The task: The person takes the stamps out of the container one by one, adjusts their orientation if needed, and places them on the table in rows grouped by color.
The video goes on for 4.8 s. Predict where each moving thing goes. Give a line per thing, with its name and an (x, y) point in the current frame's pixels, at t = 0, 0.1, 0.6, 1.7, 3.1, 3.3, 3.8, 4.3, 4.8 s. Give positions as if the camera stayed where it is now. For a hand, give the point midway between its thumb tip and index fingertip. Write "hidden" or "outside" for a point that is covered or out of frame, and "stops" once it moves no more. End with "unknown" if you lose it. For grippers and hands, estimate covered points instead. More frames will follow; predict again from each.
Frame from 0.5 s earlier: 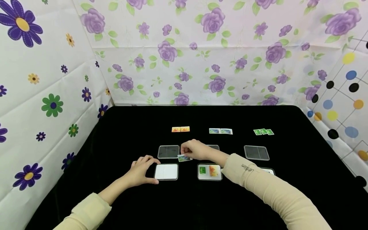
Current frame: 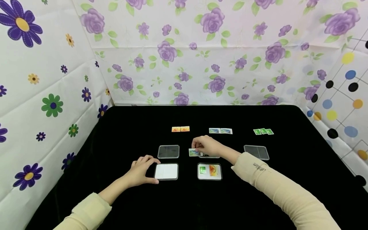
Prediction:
blue landscape stamp: (195, 153) (198, 152) (208, 149) (227, 140) (238, 136) (238, 135) stops
right hand: (192, 149) (194, 149) (204, 146) (224, 137) (235, 132) (235, 131) (236, 128) stops

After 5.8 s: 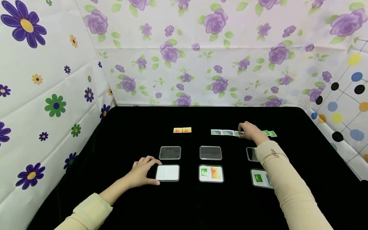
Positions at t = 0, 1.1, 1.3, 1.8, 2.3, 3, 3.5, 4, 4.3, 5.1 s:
left hand: (159, 172) (159, 172) (160, 172) (161, 172) (168, 169) (182, 170) (192, 167) (196, 169) (198, 171) (199, 172)
right hand: (236, 134) (236, 134) (238, 133) (238, 134) (238, 136) (241, 142) (240, 146) (235, 149) (230, 151) (216, 160)

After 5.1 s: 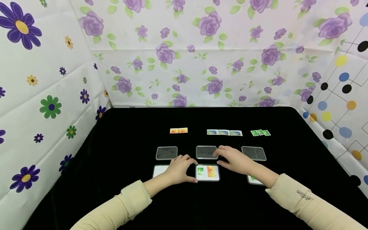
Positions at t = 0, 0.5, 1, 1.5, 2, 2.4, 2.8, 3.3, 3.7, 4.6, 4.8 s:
right hand: (212, 159) (207, 161) (201, 165) (199, 166) (198, 167) stops

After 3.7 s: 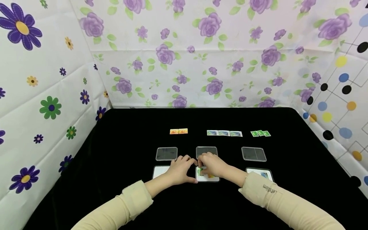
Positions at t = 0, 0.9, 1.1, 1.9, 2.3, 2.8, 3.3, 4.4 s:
small green stamp: (201, 172) (200, 172) (200, 171) (200, 171) (199, 170) (201, 166) (207, 162) (231, 153)
right hand: (199, 170) (198, 170) (198, 170) (198, 167) (199, 166) (200, 163) (206, 158) (230, 150)

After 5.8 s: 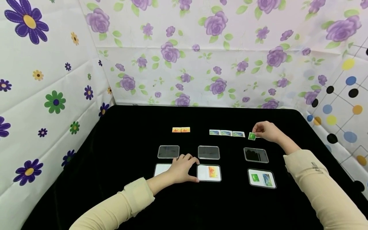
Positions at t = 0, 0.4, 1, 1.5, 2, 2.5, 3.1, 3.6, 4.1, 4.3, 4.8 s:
right hand: (251, 134) (251, 132) (251, 132) (250, 133) (250, 132) (248, 131) (249, 130) (250, 131) (248, 133) (244, 135) (240, 140)

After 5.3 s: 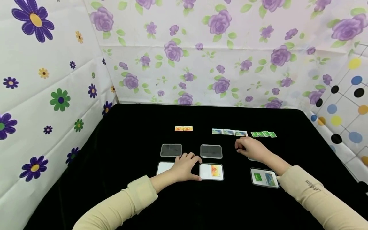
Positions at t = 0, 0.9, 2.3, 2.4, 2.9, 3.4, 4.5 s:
orange stamp: (216, 171) (216, 171) (215, 171) (215, 171) (213, 168) (217, 160) (211, 143)
right hand: (233, 150) (217, 164) (212, 168) (212, 167) (210, 162) (209, 156) (207, 140)

